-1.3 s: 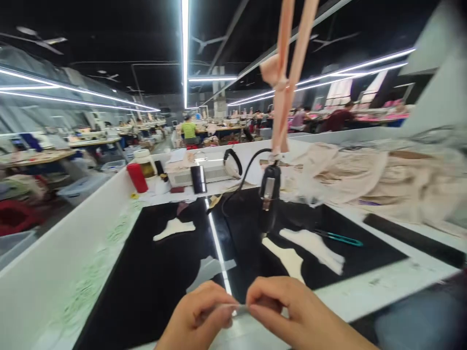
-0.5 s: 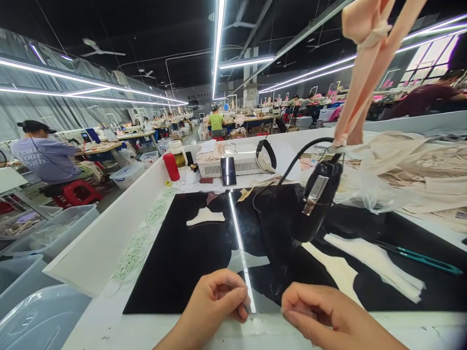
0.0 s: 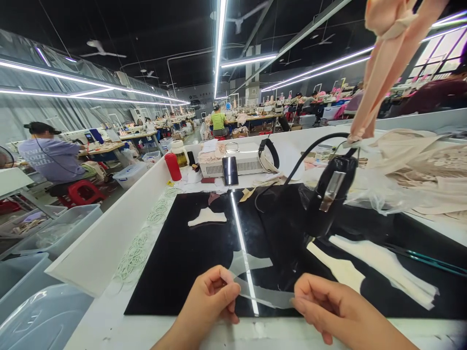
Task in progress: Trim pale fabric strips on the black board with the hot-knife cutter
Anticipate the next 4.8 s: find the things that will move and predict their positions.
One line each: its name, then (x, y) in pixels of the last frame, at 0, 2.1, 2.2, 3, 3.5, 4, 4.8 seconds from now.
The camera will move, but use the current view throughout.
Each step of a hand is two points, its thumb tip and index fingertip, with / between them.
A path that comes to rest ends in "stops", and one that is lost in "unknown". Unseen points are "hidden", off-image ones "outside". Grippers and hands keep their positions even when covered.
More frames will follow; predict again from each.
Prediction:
translucent grey shaped strip: (264, 296) hidden (258, 305) (248, 269) (245, 273) stops
left hand: (246, 284)/(232, 294) (238, 291)/(249, 282) (240, 292)/(249, 281) (239, 266)/(236, 263) (234, 269)/(236, 275) stops

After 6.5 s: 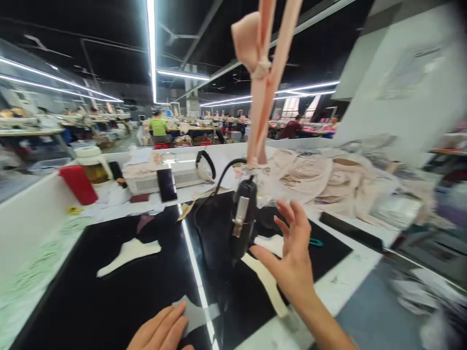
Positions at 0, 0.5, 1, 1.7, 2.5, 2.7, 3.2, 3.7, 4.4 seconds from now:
black hot-knife cutter: (243, 216) (233, 222) (194, 238) (196, 238) (190, 242) (188, 242) (183, 242) (232, 247) (234, 243)
translucent grey shaped strip: (196, 314) (196, 314) (196, 314) (196, 314) (196, 314) (196, 314) (196, 314) (196, 318) (212, 308)
right hand: (253, 241)/(286, 205) (217, 238)/(224, 216) (179, 255)/(189, 231) (182, 255)/(191, 230) (177, 258)/(186, 236) (175, 255)/(184, 235) (170, 256)/(180, 236) (216, 263)/(220, 238) (214, 264)/(221, 240)

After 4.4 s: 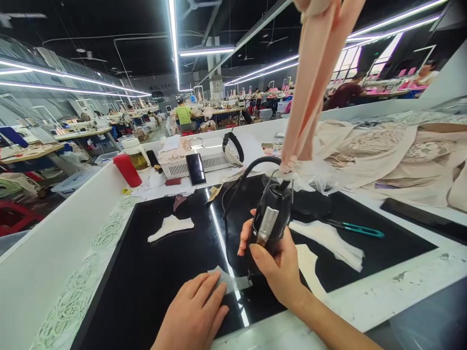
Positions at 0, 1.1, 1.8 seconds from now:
left hand: (227, 307)/(227, 285) (254, 308)/(250, 281) (253, 308)/(250, 282)
right hand: (247, 239)/(254, 219) (249, 232)/(257, 211) (250, 230)/(256, 212)

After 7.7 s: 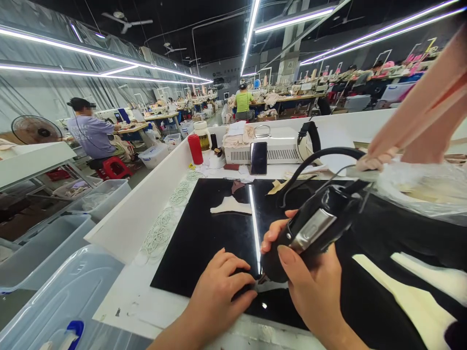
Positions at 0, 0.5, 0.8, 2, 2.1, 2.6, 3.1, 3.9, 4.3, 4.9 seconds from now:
black hot-knife cutter: (312, 229) (316, 237) (317, 237) (316, 240) (316, 240) (311, 239) (321, 239) (348, 232) (352, 223) (335, 216)
translucent grey shaped strip: (270, 285) (270, 285) (270, 285) (270, 285) (270, 285) (270, 285) (270, 285) (271, 276) (274, 274) (274, 278)
left hand: (254, 291)/(257, 287) (255, 293)/(259, 288) (249, 300)/(255, 290) (249, 299)/(255, 291) (248, 301)/(255, 291) (253, 304)/(257, 294) (248, 300)/(253, 290) (248, 294)/(257, 289) (269, 296)/(281, 264) (279, 318)/(284, 261)
right hand: (277, 241)/(288, 218) (278, 248)/(289, 226) (279, 250)/(290, 227) (278, 254)/(289, 228) (277, 253)/(289, 228) (274, 249)/(284, 225) (280, 250)/(289, 228) (301, 237)/(311, 217) (309, 227)/(320, 209) (298, 222)/(308, 206)

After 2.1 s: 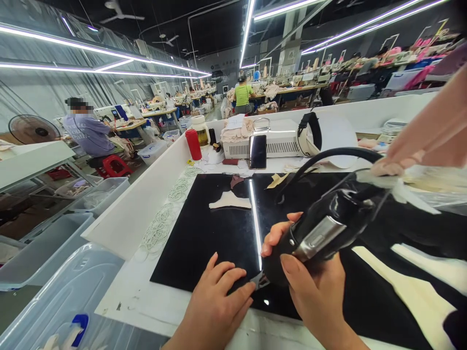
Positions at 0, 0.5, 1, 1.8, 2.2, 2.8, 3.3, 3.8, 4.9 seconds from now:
black hot-knife cutter: (318, 233) (313, 232) (324, 232) (352, 224) (357, 216) (338, 209) (343, 214) (350, 229) hidden
translucent grey shaped strip: (259, 282) (259, 282) (259, 282) (272, 270) (275, 268) stops
left hand: (249, 294)/(256, 285) (254, 297)/(258, 288) (249, 293)/(254, 283) (249, 288)/(258, 282) (270, 289)/(282, 257) (280, 310)/(285, 254) (282, 314)/(287, 255) (279, 313)/(287, 254) (277, 309)/(287, 254)
right hand: (278, 248)/(290, 222) (274, 243)/(285, 219) (281, 244)/(290, 222) (303, 231)/(313, 211) (310, 220)/(322, 201) (299, 216)/(310, 199) (302, 223)/(310, 202) (303, 238)/(309, 214) unknown

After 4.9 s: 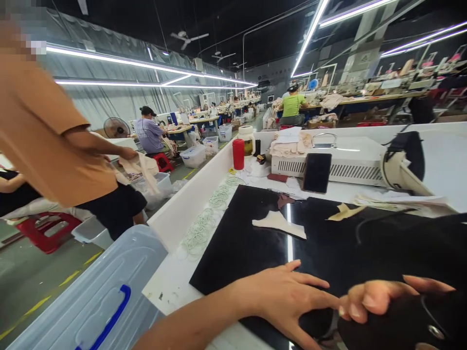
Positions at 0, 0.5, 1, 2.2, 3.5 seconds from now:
translucent grey shaped strip: (334, 331) (335, 324) (336, 317) (322, 310) (325, 319)
left hand: outside/(360, 316) outside/(340, 328) (302, 295)/(301, 296) outside/(347, 310) outside/(351, 309)

